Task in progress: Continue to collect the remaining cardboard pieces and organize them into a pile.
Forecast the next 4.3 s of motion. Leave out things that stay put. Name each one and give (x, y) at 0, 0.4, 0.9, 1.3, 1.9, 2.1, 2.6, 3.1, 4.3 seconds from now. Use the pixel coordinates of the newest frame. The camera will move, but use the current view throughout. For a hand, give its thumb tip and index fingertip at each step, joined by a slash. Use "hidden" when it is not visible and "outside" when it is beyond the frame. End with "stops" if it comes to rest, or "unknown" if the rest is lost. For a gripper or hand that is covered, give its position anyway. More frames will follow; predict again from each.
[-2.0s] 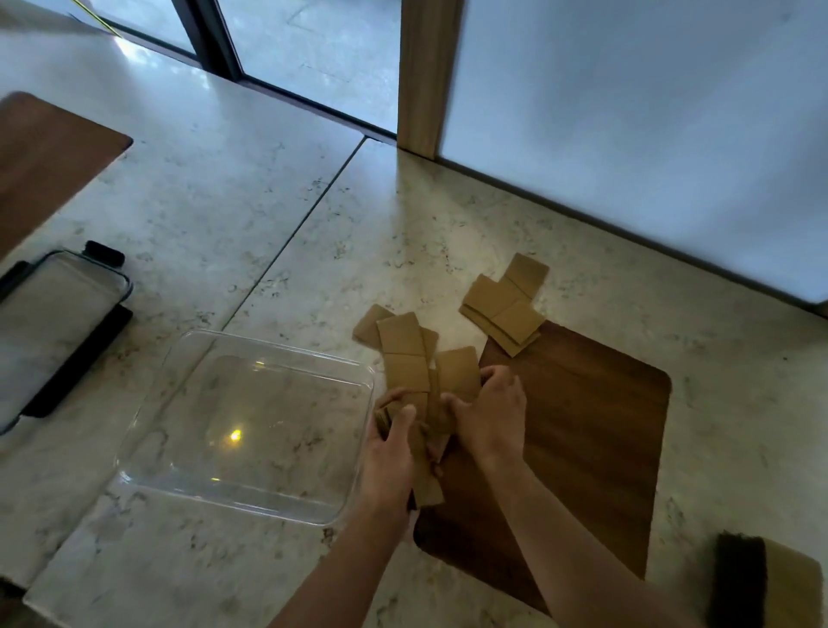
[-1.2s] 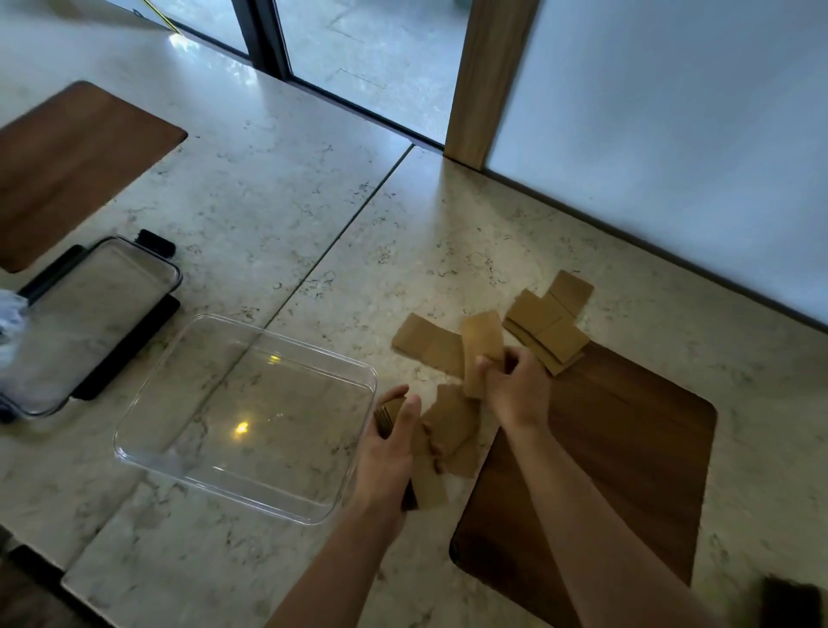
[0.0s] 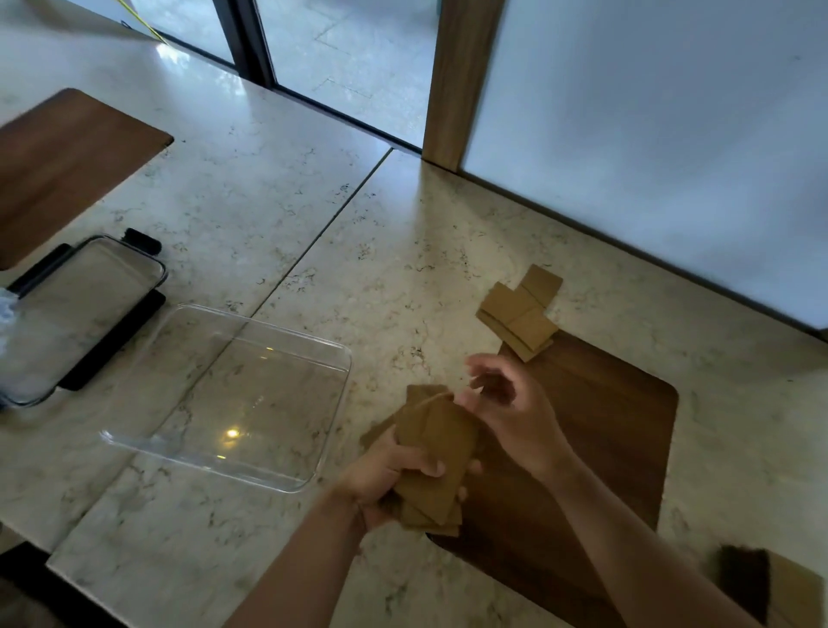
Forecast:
stack of brown cardboard pieces: (427, 477) (383, 481) (411, 513) (379, 478) (473, 373) (471, 354) (480, 355) (482, 343) (604, 456)
brown cardboard piece: (427, 415) (428, 424) (418, 488) hidden hidden hidden hidden hidden hidden
brown cardboard piece: (424, 394) (424, 394) (424, 394) (464, 421) hidden hidden hidden hidden hidden
brown cardboard piece: (519, 316) (519, 316) (519, 316) (519, 316) (514, 311) (546, 314) (485, 350) hidden hidden
brown cardboard piece: (507, 337) (507, 337) (507, 337) (507, 337) (507, 337) (507, 337) (507, 337) (534, 333) hidden
left hand: (456, 473)/(464, 427) (400, 441)/(393, 413) (431, 501)/(422, 468) (395, 441)/(384, 414) (488, 355)/(477, 327) (481, 339)/(473, 309) (498, 335)/(483, 308) (510, 317)/(484, 300) (600, 453)/(566, 396)
right hand: (458, 390)/(466, 365) (416, 442)/(441, 412) (426, 431)/(416, 405) (470, 394)/(482, 374) (513, 318)/(538, 298) (554, 312)/(563, 312) (499, 343)/(502, 357) (555, 324)/(539, 333) (600, 485)/(619, 452)

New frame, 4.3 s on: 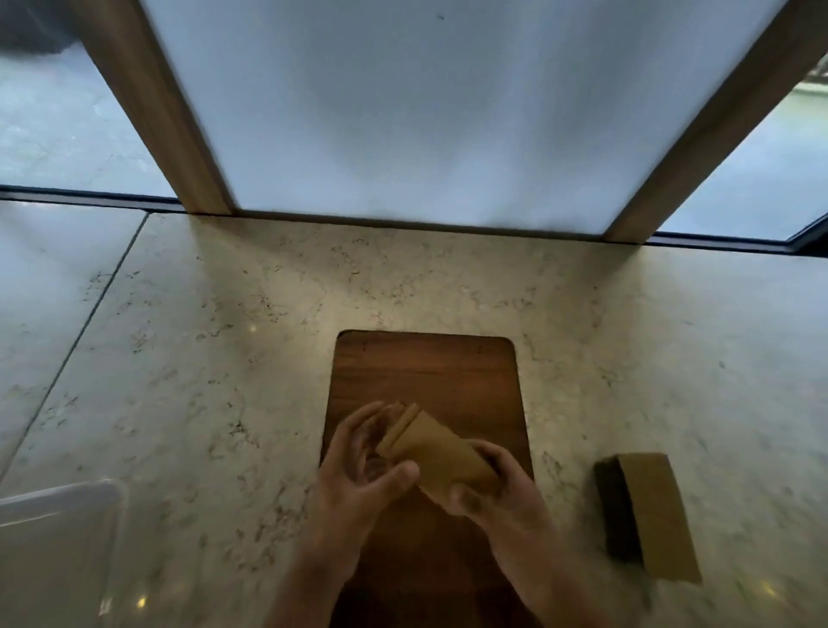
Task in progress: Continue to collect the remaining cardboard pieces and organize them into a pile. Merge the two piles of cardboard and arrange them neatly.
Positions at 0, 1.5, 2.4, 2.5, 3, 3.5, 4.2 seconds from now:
stack of brown cardboard pieces: (437, 456) (567, 457) (686, 512) (677, 511) (670, 508) (678, 512) (686, 528)
left hand: (421, 462)/(388, 409) (436, 446)/(437, 412) (696, 477)/(624, 430) (677, 474)/(617, 426) (651, 463)/(616, 431) (618, 394)/(595, 384) (732, 446)/(642, 468)
right hand: (437, 493)/(455, 442) (563, 457)/(570, 434) (704, 497)/(681, 512) (695, 502)/(674, 512) (715, 507)/(668, 465) (796, 541)/(722, 553) (706, 523)/(683, 526)

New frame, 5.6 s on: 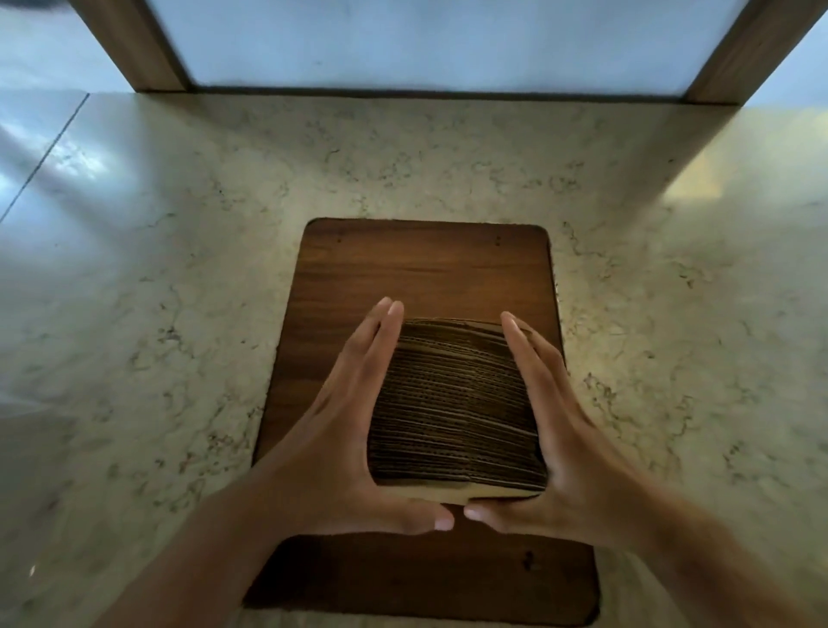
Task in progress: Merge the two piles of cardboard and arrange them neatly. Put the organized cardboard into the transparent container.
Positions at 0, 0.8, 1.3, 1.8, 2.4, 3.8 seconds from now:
stack of brown cardboard pieces: (455, 408) (456, 425) (457, 426) (460, 425) (420, 423) outside
left hand: (453, 524)/(401, 304) (445, 515)/(413, 329) (444, 511)/(415, 335) (441, 501)/(430, 356) (441, 498)/(426, 354) outside
right hand: (459, 506)/(502, 321) (470, 525)/(491, 335) (475, 515)/(492, 336) (480, 512)/(486, 347) (427, 489)/(422, 349) outside

